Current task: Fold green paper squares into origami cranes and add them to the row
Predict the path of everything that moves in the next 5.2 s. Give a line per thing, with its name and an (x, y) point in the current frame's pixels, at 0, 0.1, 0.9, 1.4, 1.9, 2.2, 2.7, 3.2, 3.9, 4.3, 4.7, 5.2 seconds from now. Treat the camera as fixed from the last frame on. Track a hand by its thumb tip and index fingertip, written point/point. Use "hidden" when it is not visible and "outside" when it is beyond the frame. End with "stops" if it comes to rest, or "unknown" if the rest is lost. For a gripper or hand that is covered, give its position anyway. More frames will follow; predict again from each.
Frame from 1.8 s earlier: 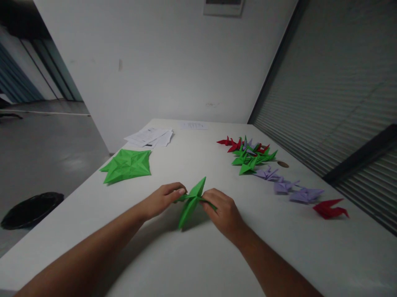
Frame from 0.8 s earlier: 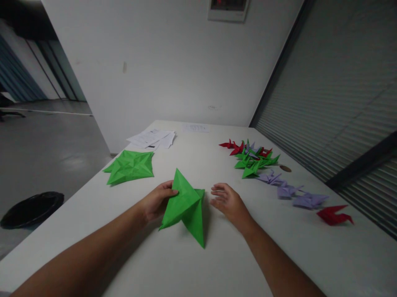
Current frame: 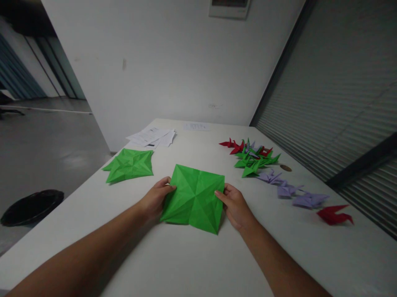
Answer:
creased green origami paper: (195, 197) (196, 197) (197, 196) (195, 196) (196, 197) (196, 191) (196, 191) (197, 199) (195, 205) (189, 219) (186, 221) (198, 201)
left hand: (178, 188)/(175, 186) (180, 188)/(173, 185) (181, 190)/(174, 188) (178, 188)/(167, 180) (181, 192)/(176, 182) (173, 185)/(175, 179) (183, 198)/(179, 196) (183, 202)/(185, 200) (174, 209)/(182, 197) (185, 209)/(191, 200) (181, 203)/(188, 205) (172, 187)/(189, 186)
right hand: (214, 191)/(215, 187) (214, 191)/(215, 187) (214, 193)/(223, 187) (213, 194)/(213, 188) (216, 194)/(212, 190) (219, 195)/(214, 188) (210, 199)/(210, 196) (210, 203)/(210, 206) (207, 209)/(210, 213) (200, 215)/(200, 217) (200, 219)/(197, 221) (205, 207)/(207, 209)

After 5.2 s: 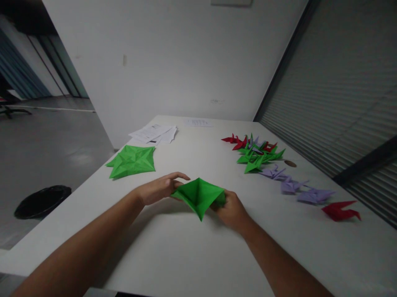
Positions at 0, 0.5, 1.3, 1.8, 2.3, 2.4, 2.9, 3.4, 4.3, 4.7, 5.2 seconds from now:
creased green origami paper: (199, 196) (198, 199) (199, 206) (200, 206) (202, 200) (201, 195) (198, 197) (197, 190) (197, 197) (200, 197) (201, 201)
left hand: (173, 182)/(190, 181) (193, 199)/(190, 194) (196, 200)/(196, 198) (196, 208)/(196, 193) (197, 212)/(200, 212) (201, 225)/(203, 218) (200, 233)/(209, 219) (192, 213)/(196, 200) (188, 207)/(195, 203) (192, 219)/(198, 209) (190, 220)/(199, 216)
right hand: (206, 202)/(208, 204) (199, 209)/(199, 209) (201, 201)/(207, 201) (202, 199)/(208, 190) (206, 199)/(206, 191) (207, 198)/(206, 192) (207, 203)/(195, 194) (206, 205)/(201, 195) (202, 213)/(196, 202) (217, 203)/(203, 195) (213, 201)/(206, 201)

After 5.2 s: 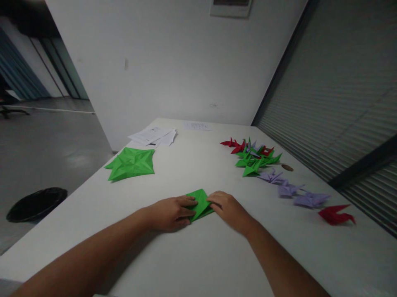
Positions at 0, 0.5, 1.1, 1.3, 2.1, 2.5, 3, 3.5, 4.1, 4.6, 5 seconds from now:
left hand: (189, 223)/(198, 219) (189, 223)/(196, 223) (190, 231)/(198, 224) (190, 230)/(198, 223) (183, 201)/(190, 198) (185, 204)/(194, 200) (190, 210)/(201, 206) (189, 211)/(201, 207) (191, 224)/(200, 214) (191, 233)/(202, 221) (191, 233)/(202, 221)
right hand: (211, 204)/(205, 204) (209, 205)/(205, 198) (210, 204)/(208, 201) (209, 206)/(205, 208) (206, 209)/(202, 210) (207, 209)/(202, 210) (206, 212)/(199, 207) (206, 213)/(200, 208) (207, 212)/(200, 209) (211, 220)/(199, 216) (210, 217)/(201, 212)

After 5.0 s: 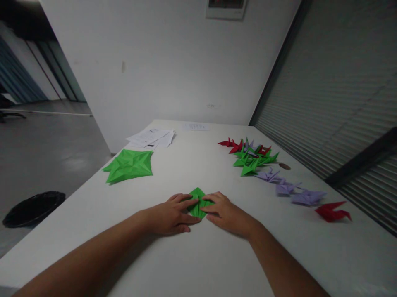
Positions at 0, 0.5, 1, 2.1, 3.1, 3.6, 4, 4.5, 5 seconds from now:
left hand: (189, 234)/(200, 221) (189, 233)/(199, 221) (189, 234)/(200, 222) (189, 234)/(201, 222) (189, 234)/(201, 225) (189, 234)/(200, 225) (192, 235)/(202, 219) (195, 235)/(205, 214) (189, 215)/(194, 201)
right hand: (207, 217)/(199, 212) (210, 205)/(204, 196) (210, 202)/(204, 196) (205, 214)/(198, 193) (207, 211)/(204, 201) (208, 206)/(207, 209) (210, 208)/(205, 210) (209, 209)/(205, 210) (210, 207)/(205, 204)

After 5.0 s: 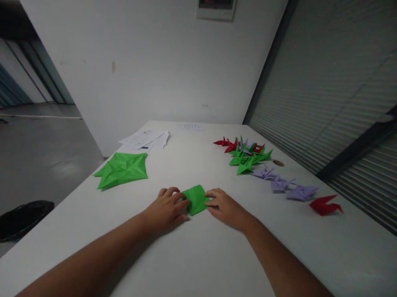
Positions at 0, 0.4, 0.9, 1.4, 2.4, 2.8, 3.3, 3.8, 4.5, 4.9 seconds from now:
creased green origami paper: (195, 200) (195, 201) (195, 203) (194, 204) (192, 206) (193, 209) (192, 214) (191, 219) stops
left hand: (186, 219)/(191, 204) (182, 213)/(190, 206) (184, 214)/(190, 200) (183, 212)/(188, 200) (185, 216)/(189, 199) (179, 211)/(187, 199) (177, 206)/(185, 194) (177, 211)/(186, 198) stops
right hand: (208, 208)/(202, 206) (208, 208)/(201, 205) (204, 212)/(199, 208) (203, 211)/(200, 207) (202, 207)/(196, 206) (205, 207)/(195, 203) (202, 206)/(194, 201) (199, 210)/(193, 205) (200, 209)/(198, 209) (200, 209)/(197, 208)

